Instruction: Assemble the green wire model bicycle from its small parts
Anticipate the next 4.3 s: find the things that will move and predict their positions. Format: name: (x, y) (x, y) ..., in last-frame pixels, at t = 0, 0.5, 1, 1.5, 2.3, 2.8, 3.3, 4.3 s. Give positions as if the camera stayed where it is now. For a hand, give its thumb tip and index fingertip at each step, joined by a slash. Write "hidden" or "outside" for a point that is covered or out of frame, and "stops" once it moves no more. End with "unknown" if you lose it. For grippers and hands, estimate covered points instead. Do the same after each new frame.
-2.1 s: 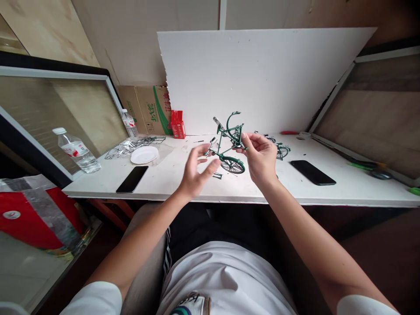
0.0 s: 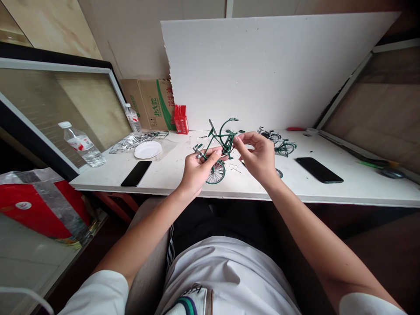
right hand: (234, 137)/(235, 142) (236, 136)/(238, 140) (240, 136)/(241, 140) (240, 135)/(242, 139) (230, 144)/(230, 144) (235, 140)/(236, 145) (239, 136)/(238, 138) (245, 136)/(245, 141)

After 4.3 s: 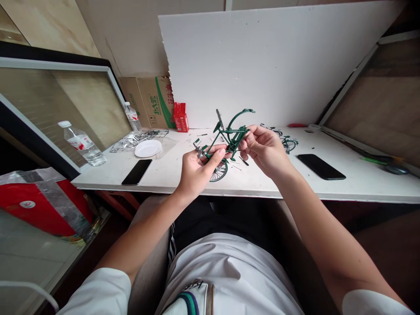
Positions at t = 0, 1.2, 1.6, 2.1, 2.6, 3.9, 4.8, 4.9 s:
left hand: (228, 149)/(226, 146) (230, 152)/(226, 150) (229, 151)/(226, 149) (228, 150)/(225, 148) (225, 148)/(223, 145) (225, 148)/(224, 146) (218, 154)/(214, 152) (216, 154)/(212, 153)
right hand: (245, 132)/(245, 138) (242, 151)/(249, 131) (243, 151)/(245, 144) (244, 146)/(246, 148) (245, 135)/(247, 138) (240, 134)/(242, 138) (236, 140)/(239, 137) (237, 139)/(240, 136)

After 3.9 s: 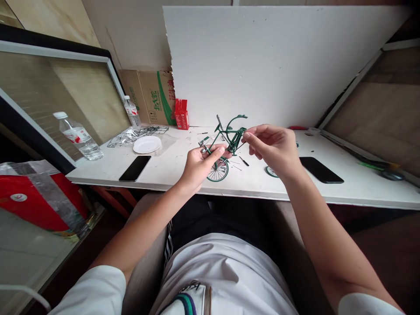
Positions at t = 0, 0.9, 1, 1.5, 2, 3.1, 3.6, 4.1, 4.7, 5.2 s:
partly assembled green model bicycle: (223, 146) (226, 145) (228, 141) (217, 144) (215, 142) (208, 139) (210, 135) (209, 137) (208, 140) (209, 136)
left hand: (228, 147)/(226, 146) (219, 153)/(215, 151) (217, 153)/(212, 152) (208, 137)/(222, 144) (215, 142)/(216, 141) (213, 146)/(211, 139) (213, 148)/(212, 139) (211, 149)/(211, 141) (209, 151)/(209, 143) (210, 147)/(210, 140)
right hand: (245, 134)/(245, 138) (239, 139)/(241, 137) (240, 138)/(242, 136) (233, 150)/(225, 147) (228, 156)/(218, 155) (224, 170)/(222, 169) (224, 172)/(223, 170) (235, 159)/(228, 158) (262, 167)/(261, 157) (263, 166)/(262, 155)

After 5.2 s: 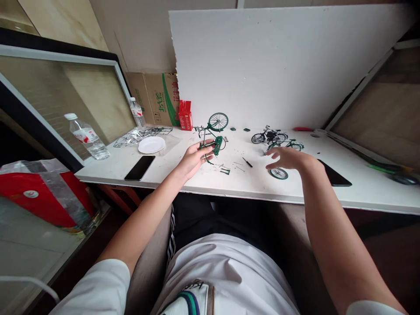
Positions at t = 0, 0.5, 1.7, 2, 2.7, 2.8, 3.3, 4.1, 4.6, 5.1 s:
partly assembled green model bicycle: (213, 137) (214, 134) (206, 146) (208, 143) (209, 140) (209, 140) (210, 140) (211, 135) (214, 134) (215, 134)
thin silver wire rod: (239, 166) (239, 166) (239, 166) (239, 166) (231, 158) (230, 158) (225, 156) (220, 158) hidden hidden
left hand: (213, 148)/(214, 141) (215, 149)/(214, 139) (209, 154)/(206, 147) (210, 151)/(205, 145) (213, 151)/(206, 147) (213, 151)/(206, 147) (216, 152)/(207, 147) (218, 149)/(208, 145) (221, 150)/(211, 145) (222, 151)/(212, 145)

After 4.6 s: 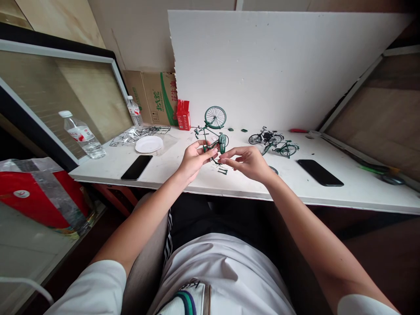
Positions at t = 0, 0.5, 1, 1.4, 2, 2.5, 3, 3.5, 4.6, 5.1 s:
right hand: (221, 159)/(219, 160) (221, 160)/(222, 160) (222, 161)/(228, 156) (221, 159)/(228, 151) (220, 157)/(227, 156) (224, 155)/(227, 156) (224, 154)/(227, 156) (225, 152)/(226, 156) (226, 164)/(227, 166) (230, 151)/(231, 151)

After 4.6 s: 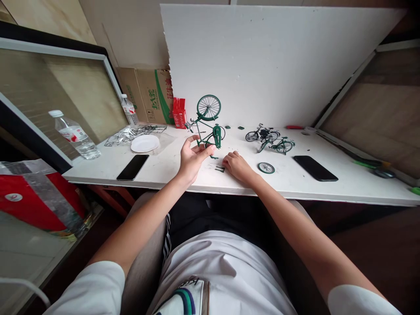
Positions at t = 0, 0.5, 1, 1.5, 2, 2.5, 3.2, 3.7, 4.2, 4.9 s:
partly assembled green model bicycle: (207, 126) (207, 126) (204, 124) (206, 126) (208, 127) (209, 128) (207, 127) (210, 127) (213, 130) (211, 150)
left hand: (217, 146)/(199, 138) (217, 148)/(200, 139) (215, 146)/(197, 139) (216, 147)/(198, 141) (217, 149)/(200, 143) (219, 149)/(206, 143) (218, 148)/(207, 143) (219, 147)/(209, 144) (222, 148)/(211, 146) (220, 156)/(214, 157)
right hand: (223, 162)/(224, 163) (227, 148)/(228, 148) (225, 148)/(231, 137) (224, 150)/(228, 144) (225, 151)/(220, 148) (225, 151)/(219, 151) (224, 152)/(225, 152) (224, 151)/(226, 154) (220, 152)/(236, 161) (217, 159)/(221, 161)

